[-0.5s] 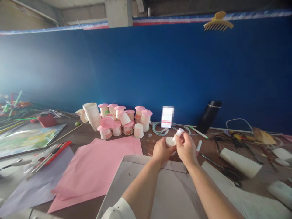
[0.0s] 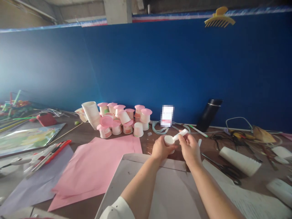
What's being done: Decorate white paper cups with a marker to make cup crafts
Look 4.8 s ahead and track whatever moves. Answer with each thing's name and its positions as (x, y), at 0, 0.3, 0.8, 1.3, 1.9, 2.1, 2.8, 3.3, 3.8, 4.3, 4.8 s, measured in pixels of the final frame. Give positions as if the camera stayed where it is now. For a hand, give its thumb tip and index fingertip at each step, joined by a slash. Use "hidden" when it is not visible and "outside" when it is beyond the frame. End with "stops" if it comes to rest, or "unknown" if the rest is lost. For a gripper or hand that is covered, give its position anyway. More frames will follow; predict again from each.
white glue stick: (181, 134) (185, 134) (182, 136) (182, 134) (181, 136) (181, 137) (175, 134) (178, 135) (173, 135) (174, 136) (171, 135)
left hand: (177, 147)/(168, 137) (178, 148)/(168, 135) (177, 146)/(170, 139) (177, 147)/(170, 139) (177, 146)/(170, 140) (177, 146)/(170, 140) (176, 146)/(170, 142) stops
right hand: (180, 135)/(180, 131) (185, 133)/(186, 130) (179, 136)/(180, 133) (180, 135)/(181, 133) (179, 137)/(179, 136) (179, 138)/(180, 136) (174, 137)/(173, 131) (177, 136)/(177, 131) (173, 137)/(173, 132) (173, 138)/(173, 134) (171, 137)/(171, 132)

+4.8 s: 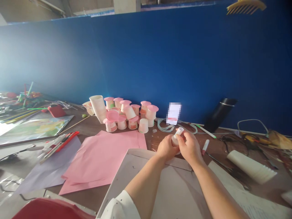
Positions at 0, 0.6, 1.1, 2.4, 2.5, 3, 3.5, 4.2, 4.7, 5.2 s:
white glue stick: (178, 133) (185, 131) (180, 133) (182, 135) (184, 135) (180, 132) (185, 133) stops
right hand: (178, 135)/(178, 130) (182, 133)/(183, 129) (178, 136)/(178, 133) (181, 138)/(181, 134) (182, 137)/(183, 133) (178, 134)/(180, 130) (183, 133)/(185, 129) stops

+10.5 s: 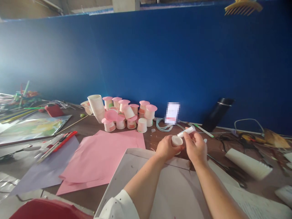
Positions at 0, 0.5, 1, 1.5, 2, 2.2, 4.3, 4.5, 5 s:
white glue stick: (187, 132) (181, 133) (180, 133) (181, 134) (182, 134) (183, 134) (192, 141) (187, 137) (187, 137)
left hand: (183, 147)/(176, 142) (182, 146)/(176, 141) (181, 146)/(176, 142) (181, 146)/(175, 141) (181, 146)/(175, 141) (182, 146)/(176, 141) (185, 150)/(177, 141) (185, 150)/(173, 134) (183, 145)/(170, 129)
right hand: (185, 133)/(186, 128) (179, 135)/(180, 131) (179, 136)/(179, 133) (179, 136)/(180, 135) (179, 136)/(181, 136) (180, 136)/(181, 135) (191, 137)/(194, 137) (189, 141)/(195, 137) (176, 153)/(177, 136)

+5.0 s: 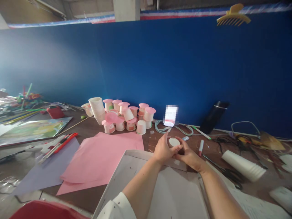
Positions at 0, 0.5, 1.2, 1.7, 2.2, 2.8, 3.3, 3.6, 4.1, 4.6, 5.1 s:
pink paper circle: (132, 120) (132, 120) (132, 120) (132, 121) (132, 121) (136, 121) (139, 121) (154, 125) (174, 137) (174, 142) (174, 142)
paper cup with orange print: (131, 126) (131, 126) (131, 126) (130, 126) (130, 126) (134, 126) (136, 128) stops
left hand: (180, 146)/(168, 131) (158, 128)/(163, 128) (146, 122)/(147, 121) (141, 130)/(140, 127) (143, 130)/(140, 123) (142, 129)/(140, 123) (136, 127)/(137, 123) (148, 128)/(143, 119) (168, 140)/(171, 137) (167, 144)/(170, 141) (167, 144)/(171, 142)
right hand: (173, 154)/(175, 138) (169, 151)/(171, 142) (169, 151)/(170, 142) (169, 151)/(170, 142) (169, 150)/(170, 141) (169, 151)/(170, 142) (169, 151)/(170, 142) (168, 150)/(169, 142) (169, 151)/(170, 143) (169, 150)/(168, 139) (169, 151)/(168, 141)

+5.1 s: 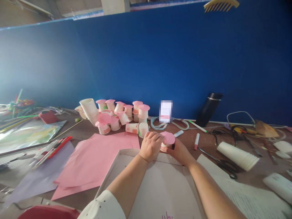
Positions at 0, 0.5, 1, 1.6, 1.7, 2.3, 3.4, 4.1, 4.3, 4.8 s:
left hand: (162, 141)/(165, 139) (161, 142)/(165, 139) (162, 141)/(164, 140) (152, 135)/(154, 128) (152, 131)/(153, 133) (163, 134)/(160, 137) (164, 135)/(160, 138) (168, 138)/(163, 136) stops
right hand: (164, 147)/(163, 137) (164, 147)/(164, 136) (174, 135)/(168, 134) (172, 136)/(171, 135) (171, 136)/(171, 135) (171, 135)/(171, 134) (171, 135)/(170, 134) (171, 135)/(170, 135) (171, 135)/(170, 135) (169, 138)/(169, 134)

